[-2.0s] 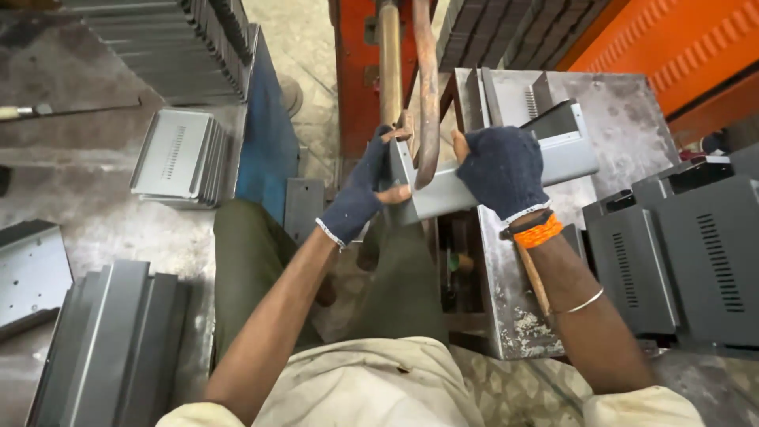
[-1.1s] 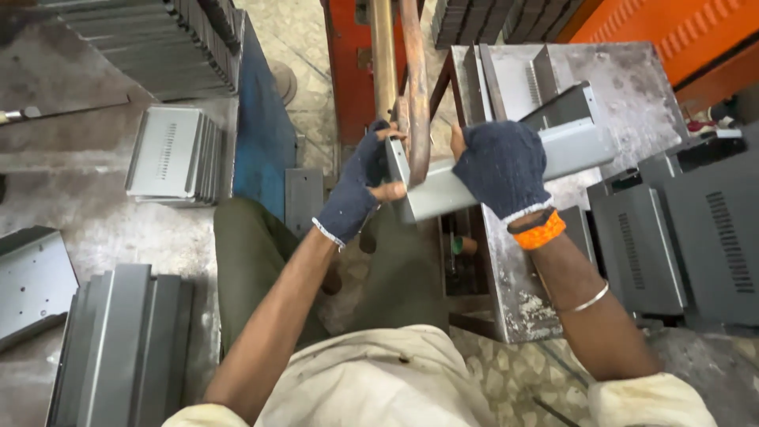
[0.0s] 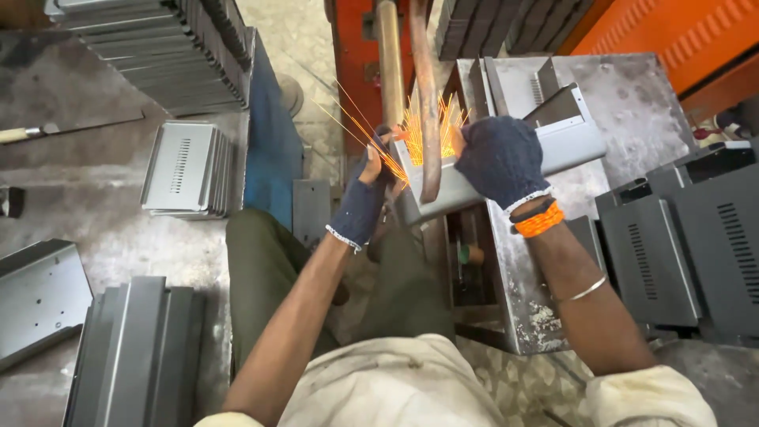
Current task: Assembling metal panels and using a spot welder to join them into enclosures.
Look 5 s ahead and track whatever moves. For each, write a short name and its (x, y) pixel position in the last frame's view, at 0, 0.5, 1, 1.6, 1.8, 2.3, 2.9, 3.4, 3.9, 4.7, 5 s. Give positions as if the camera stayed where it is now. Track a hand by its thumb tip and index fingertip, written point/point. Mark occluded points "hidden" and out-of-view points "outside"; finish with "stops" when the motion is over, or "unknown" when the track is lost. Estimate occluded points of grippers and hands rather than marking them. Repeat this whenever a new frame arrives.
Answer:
grey metal enclosure with vented end: (498, 160) (503, 183) (455, 274) (491, 246) (490, 239) (492, 234) (459, 255) (367, 220) (343, 159) (346, 147) (347, 144)
ball-peen hammer with wooden handle: hidden hidden hidden (538, 324) (548, 357) (473, 424) (528, 267) (548, 265) stops
left hand: (373, 145)/(408, 136) (351, 153)/(402, 150) (351, 246)/(362, 248) (406, 234)/(405, 254) (407, 237)/(408, 253) (419, 236)/(417, 257) (401, 232)/(397, 271) (401, 173)/(385, 194) (395, 124)/(374, 136) (406, 128)/(388, 137) (401, 133)/(390, 139)
right hand: (455, 136)/(468, 140) (457, 157)/(475, 181) (533, 253)/(525, 271) (554, 279)/(547, 282) (527, 331)/(559, 324) (448, 373)/(470, 358) (516, 271)/(528, 270) (489, 213)/(488, 183) (441, 184)/(451, 137) (437, 190)/(453, 146) (440, 190)/(458, 145)

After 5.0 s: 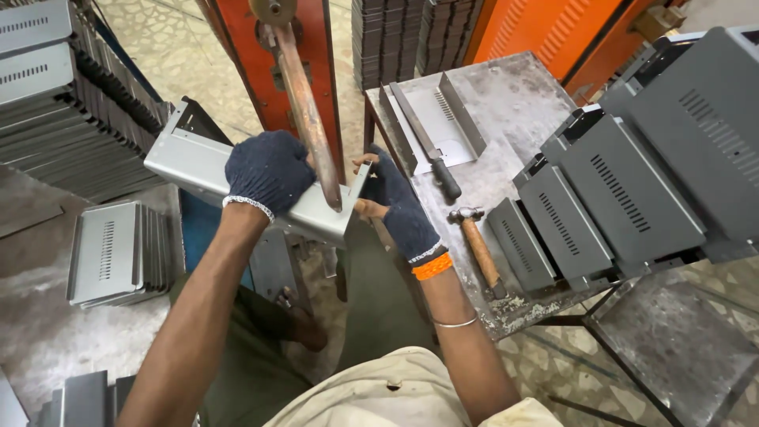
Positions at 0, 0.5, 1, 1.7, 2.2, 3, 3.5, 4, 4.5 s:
grey metal enclosure with vented end: (255, 180) (253, 176) (248, 178) (247, 180) (251, 182) (264, 176) (266, 220) (291, 283) (303, 291)
ball-peen hammer with wooden handle: (478, 247) (478, 247) (478, 247) (478, 247) (478, 247) (478, 247) (478, 247) (463, 303) (453, 327)
left hand: (306, 159)/(301, 166) (307, 159)/(300, 164) (308, 161)/(298, 169) (307, 164)/(299, 171) (310, 163)/(304, 164) (319, 158)/(312, 162) (318, 191)/(307, 207) (322, 236)/(324, 256) (331, 244)/(331, 260)
right hand: (351, 201)/(358, 157) (353, 200)/(360, 158) (341, 213)/(353, 168) (342, 210)/(353, 165) (362, 199)/(361, 166) (387, 169)/(367, 157) (422, 193)/(435, 177) (459, 278)/(456, 274) (429, 306)/(432, 300)

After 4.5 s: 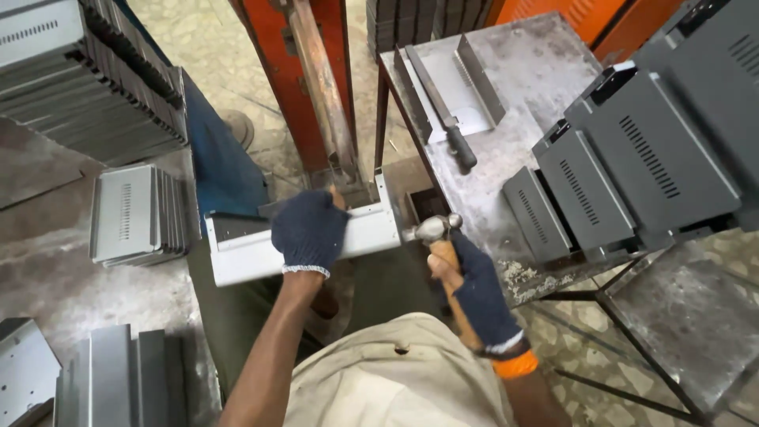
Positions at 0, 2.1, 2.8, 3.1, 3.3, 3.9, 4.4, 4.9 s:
ball-peen hammer with wooden handle: (451, 275) (478, 197) stops
large bent metal panel with holes: (109, 375) (109, 375) (96, 396) (75, 391) (49, 351) (234, 160) (179, 52) (429, 66)
small vented metal end plate: (125, 211) (125, 211) (125, 211) (125, 211) (125, 211) (142, 186) (144, 186) (286, 245)
left hand: (334, 194)/(334, 212) (463, 243)/(458, 237) (144, 371)/(71, 389) (113, 388)/(46, 373) (117, 365)/(72, 308) (176, 193)/(152, 190) (138, 203)/(151, 196) (276, 233)/(308, 227)
right hand: (428, 254)/(431, 250) (654, 158)/(655, 124) (279, 232)/(272, 222) (191, 272)/(163, 244) (158, 313)/(84, 254) (268, 208)/(295, 175) (258, 160)/(289, 114) (504, 110)/(512, 83)

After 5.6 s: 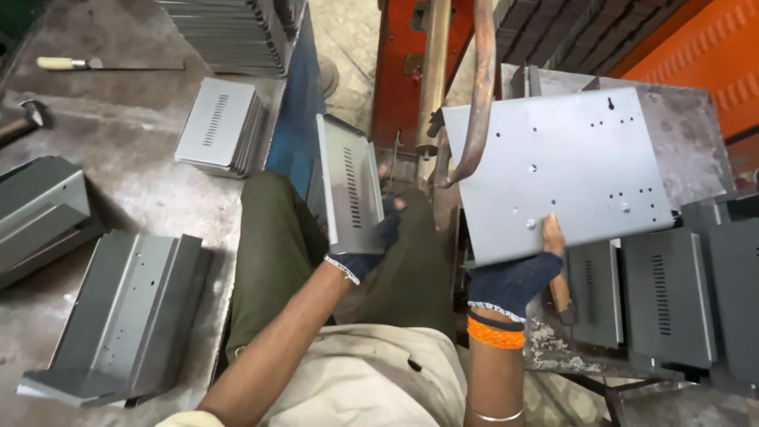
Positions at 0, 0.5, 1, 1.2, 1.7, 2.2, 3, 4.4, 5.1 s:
large bent metal panel with holes: (555, 172) (521, 169) (515, 181) (522, 181) (537, 172) (544, 127) (541, 134) (547, 153) (540, 143)
small vented metal end plate: (351, 185) (377, 187) (408, 193) (410, 183) (413, 176) (425, 137) (426, 139) (441, 218) (485, 229)
left hand: (346, 196)/(379, 179) (390, 204)/(407, 209) (399, 179)/(412, 203) (403, 172)/(418, 194) (446, 261)/(402, 160) (456, 212)/(416, 116) (450, 211)/(417, 121) (404, 144)/(400, 112) (430, 169)/(452, 156)
right hand: (567, 207)/(545, 202) (522, 206)/(508, 201) (484, 224)/(484, 213) (487, 233)/(483, 214) (499, 220)/(496, 203) (507, 176)/(517, 164) (510, 174)/(498, 161) (537, 210)/(527, 192) (577, 193)/(566, 179)

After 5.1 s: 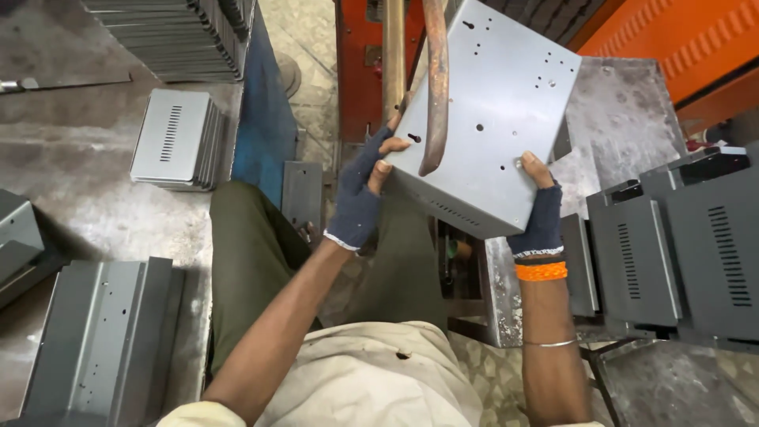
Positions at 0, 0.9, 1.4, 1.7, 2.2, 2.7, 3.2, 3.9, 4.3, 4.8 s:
large bent metal panel with holes: (486, 119) (492, 110) (484, 99) (490, 97) (449, 83) (417, 98) (471, 116) (470, 173) (509, 153) (519, 150)
small vented metal end plate: (453, 210) (460, 201) (476, 197) (480, 196) (428, 186) (385, 188) (431, 200) (390, 177) (412, 172) (414, 171)
left hand: (389, 157)/(411, 141) (401, 160)/(416, 139) (436, 185)/(414, 136) (433, 186)/(389, 126) (385, 176)/(364, 129) (341, 165)/(325, 129) (409, 169)/(366, 124) (418, 157)/(396, 115) (432, 186)/(413, 126) (431, 184)/(414, 125)
right hand: (536, 165)/(525, 153) (537, 149)/(525, 141) (547, 121)/(531, 122) (535, 132)/(523, 129) (501, 137)/(485, 133) (459, 137)/(450, 138) (510, 162)/(497, 153) (447, 120)/(457, 129) (470, 126)/(479, 140) (468, 130)/(481, 141)

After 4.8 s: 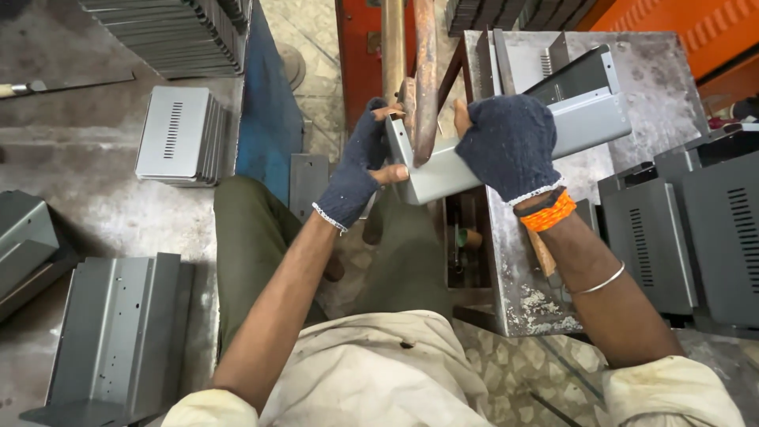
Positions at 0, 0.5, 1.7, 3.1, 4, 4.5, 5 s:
ball-peen hammer with wooden handle: (542, 253) (542, 253) hidden (441, 367) (525, 227) (537, 247) (537, 247)
large bent metal panel with holes: (508, 136) (507, 150) (491, 206) (476, 262) (352, 213) (329, 115) (324, 118)
small vented metal end plate: (400, 160) (401, 172) (391, 213) (493, 204) (450, 244) (437, 162) (440, 165)
left hand: (415, 173)/(398, 113) (414, 188)/(402, 133) (308, 159)/(361, 151) (402, 218)/(401, 238) (391, 174)/(366, 202) (376, 85)/(356, 92) (374, 88)/(352, 91)
right hand: (455, 116)/(470, 127) (462, 132)/(473, 144) (472, 165)/(478, 192) (421, 325)/(439, 312) (515, 226)/(527, 211) (427, 180)/(447, 120) (423, 185)/(442, 128)

